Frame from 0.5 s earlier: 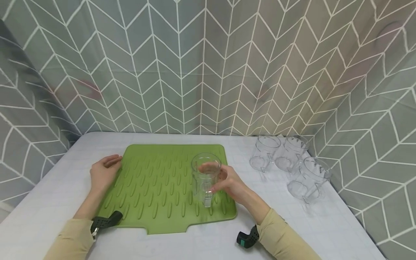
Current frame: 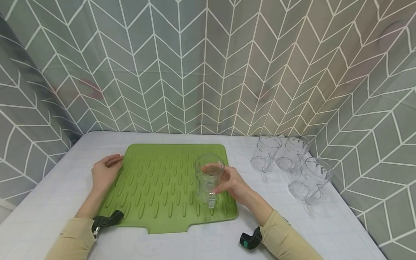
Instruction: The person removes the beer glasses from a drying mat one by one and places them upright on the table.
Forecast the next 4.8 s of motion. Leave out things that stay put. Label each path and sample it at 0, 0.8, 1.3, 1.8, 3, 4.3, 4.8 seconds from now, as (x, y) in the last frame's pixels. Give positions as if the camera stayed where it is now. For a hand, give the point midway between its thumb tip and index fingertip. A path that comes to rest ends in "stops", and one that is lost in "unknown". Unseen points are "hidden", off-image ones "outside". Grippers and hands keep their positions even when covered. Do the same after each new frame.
clear beer glass with handle: (209, 180) (219, 181) (234, 180) (251, 181) (274, 183) (277, 181) (277, 181)
right hand: (207, 181) (218, 182) (233, 182) (249, 183) (274, 185) (278, 182) (280, 180)

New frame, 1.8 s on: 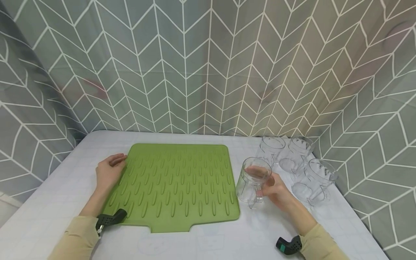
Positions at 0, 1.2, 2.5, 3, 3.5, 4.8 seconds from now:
clear beer glass with handle: (254, 182) (277, 184) (280, 182) stops
right hand: (252, 183) (277, 186) (281, 183) (283, 181) (288, 175) (290, 155)

